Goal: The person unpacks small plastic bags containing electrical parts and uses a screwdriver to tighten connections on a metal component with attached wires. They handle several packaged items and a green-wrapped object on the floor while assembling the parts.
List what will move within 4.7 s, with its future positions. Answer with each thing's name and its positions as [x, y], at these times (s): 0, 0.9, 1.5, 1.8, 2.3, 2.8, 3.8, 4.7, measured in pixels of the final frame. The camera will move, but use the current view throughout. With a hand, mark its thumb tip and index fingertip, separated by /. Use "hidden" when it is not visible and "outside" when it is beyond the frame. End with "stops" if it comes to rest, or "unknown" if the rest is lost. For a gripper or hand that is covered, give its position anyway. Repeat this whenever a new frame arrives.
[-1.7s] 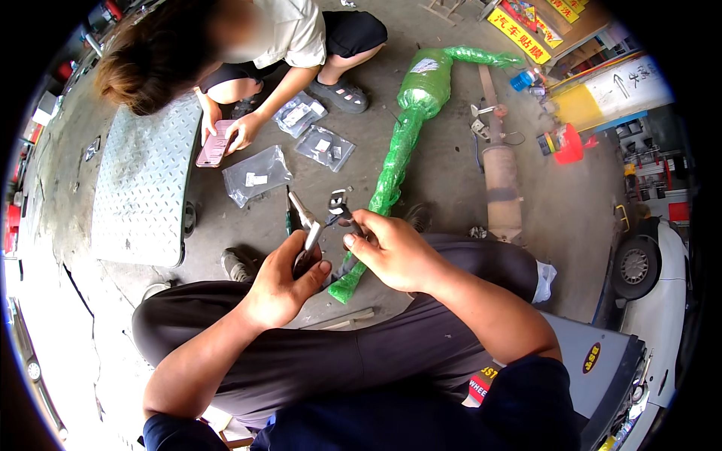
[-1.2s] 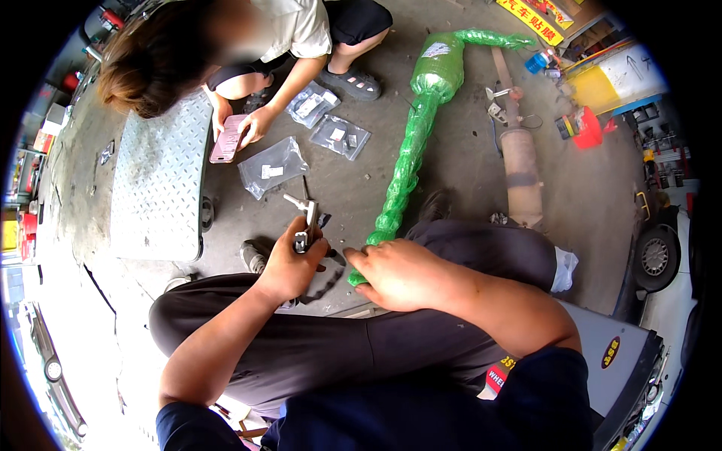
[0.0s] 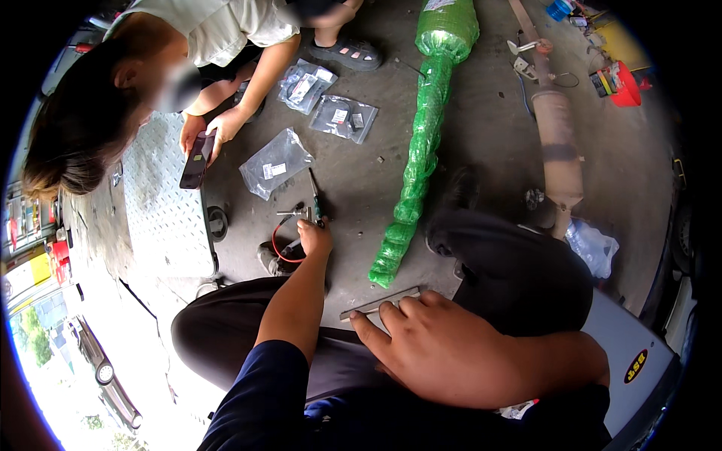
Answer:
clear labelled zip bag with black-cabled sensor: [343, 118] [343, 118] [354, 139] [375, 163] [329, 236] [296, 275] [299, 284] [290, 292]
left hand: [324, 217]/[305, 222] [349, 171]/[332, 155] [361, 161]/[363, 154] [364, 182]/[361, 172] [336, 284]/[338, 275] [240, 244]/[269, 227] [277, 288]/[295, 264] [264, 277]/[274, 267]
right hand: [399, 351]/[368, 315] [395, 337]/[367, 302] [411, 333]/[382, 295] [392, 312]/[378, 266] [345, 217]/[344, 221] [344, 269]/[321, 250] [375, 217]/[351, 200] [374, 258]/[353, 241]

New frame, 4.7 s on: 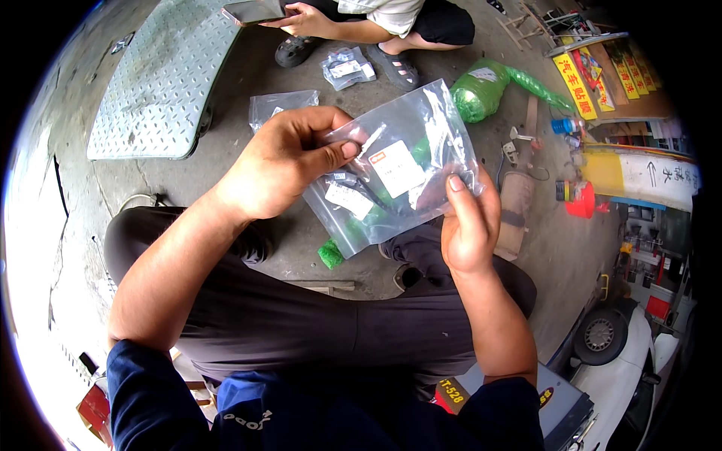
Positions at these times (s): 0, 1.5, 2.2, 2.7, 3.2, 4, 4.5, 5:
left hand: [360, 148]/[361, 150] [366, 151]/[362, 133] [363, 160]/[363, 138] [359, 161]/[362, 135] stops
right hand: [456, 178]/[441, 163] [469, 166]/[460, 157] [469, 167]/[459, 162] [470, 171]/[462, 167] [460, 182]/[457, 174] [463, 179]/[453, 171] [472, 183]/[453, 156] [483, 180]/[455, 168]

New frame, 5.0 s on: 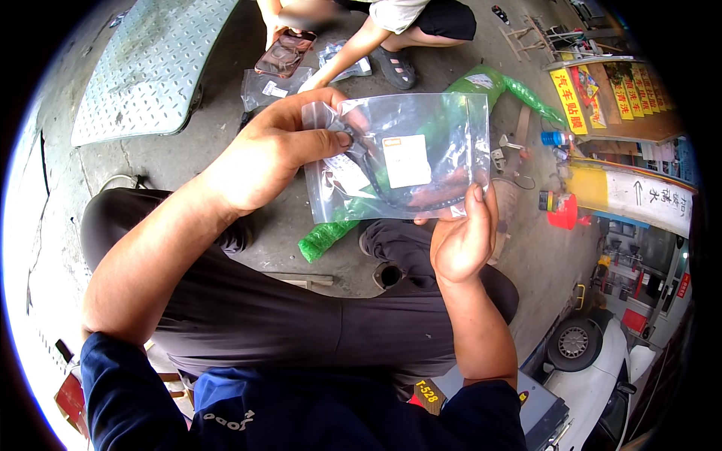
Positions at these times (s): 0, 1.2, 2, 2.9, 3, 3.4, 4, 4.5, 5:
clear labelled zip bag with black-cabled sensor: [397, 159] [399, 157] [406, 144] [388, 157] [389, 155] [388, 155] [380, 160] [356, 195] [352, 206]
left hand: [349, 140]/[361, 125] [344, 136]/[361, 125] [335, 110]/[345, 113] [334, 120]/[337, 102] [333, 119]/[339, 100] [335, 117]/[340, 103] [326, 125]/[337, 109] [361, 162]/[362, 155] [359, 174]/[361, 169]
right hand: [482, 185]/[454, 170] [480, 187]/[456, 168] [477, 175]/[458, 157] [461, 173]/[437, 166] [460, 173]/[438, 166] [458, 176]/[437, 166] [444, 170]/[422, 165] [396, 193]/[388, 194] [391, 192]/[383, 197]

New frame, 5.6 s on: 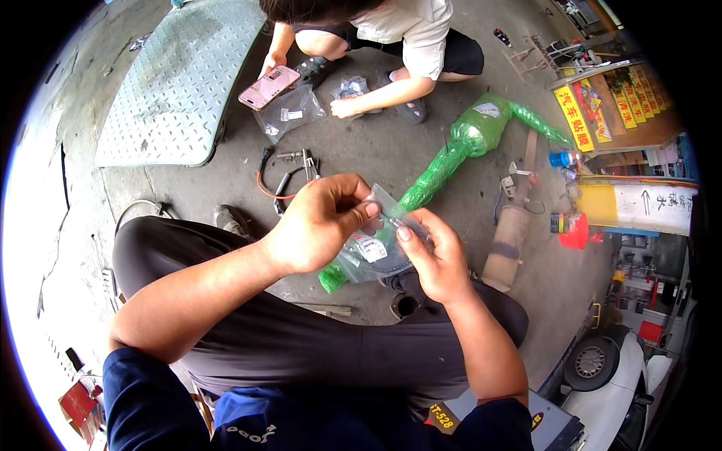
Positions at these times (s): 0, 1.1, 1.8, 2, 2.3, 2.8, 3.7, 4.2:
clear labelled zip bag with black-cabled sensor: [377, 239] [373, 275] [374, 265] [374, 262] [373, 260] [363, 254] [381, 245] [382, 249]
left hand: [376, 212]/[370, 215] [351, 277]/[362, 269] [354, 271]/[363, 253] [356, 268]/[365, 252] [367, 252]/[364, 246] [370, 229]/[363, 227] [365, 214]/[359, 213] [364, 220]/[361, 217]
right hand: [400, 230]/[399, 234] [376, 286]/[383, 275] [374, 276]/[375, 262] [374, 274]/[375, 259] [378, 267]/[384, 258] [381, 253]/[389, 248] [429, 218]/[419, 220] [430, 221]/[418, 222]

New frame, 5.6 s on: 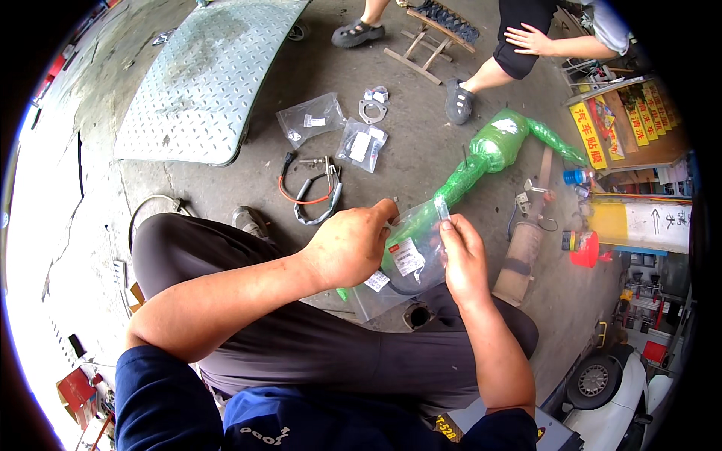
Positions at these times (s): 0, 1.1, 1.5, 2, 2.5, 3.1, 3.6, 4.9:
clear labelled zip bag with black-cabled sensor: [400, 258] [406, 250] [419, 235] [425, 219] [424, 219] [411, 223] [408, 221] [409, 235]
left hand: [382, 232]/[389, 221] [383, 235]/[387, 227] [394, 226]/[385, 205] [391, 194]/[395, 192] [390, 197]/[391, 193] [397, 202]/[390, 205] [387, 195]/[391, 200] [397, 216]/[391, 218]
right hand: [444, 223]/[435, 231] [442, 224]/[436, 225] [465, 217]/[459, 217] [481, 214]/[469, 218] [477, 214]/[466, 216] [461, 215]/[453, 215] [461, 214]/[449, 217] [453, 218]/[444, 216]

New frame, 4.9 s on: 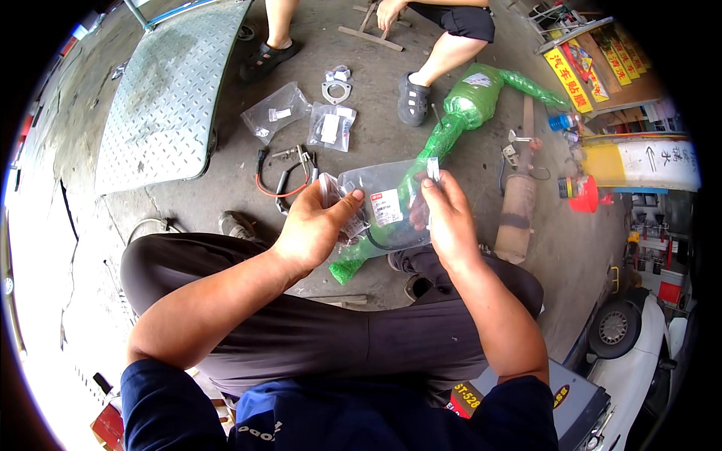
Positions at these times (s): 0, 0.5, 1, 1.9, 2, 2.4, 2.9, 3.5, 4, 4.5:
left hand: [362, 190]/[358, 194] [359, 191]/[360, 194] [367, 194]/[362, 193] [361, 192]/[358, 194] [362, 192]/[358, 198] [369, 205]/[366, 219] [358, 193]/[367, 208] [355, 198]/[361, 203] [356, 197]/[356, 207] [351, 187]/[357, 198]
right hand: [425, 181]/[416, 181] [421, 185]/[415, 181] [423, 182]/[419, 180] [423, 190]/[420, 169] stops

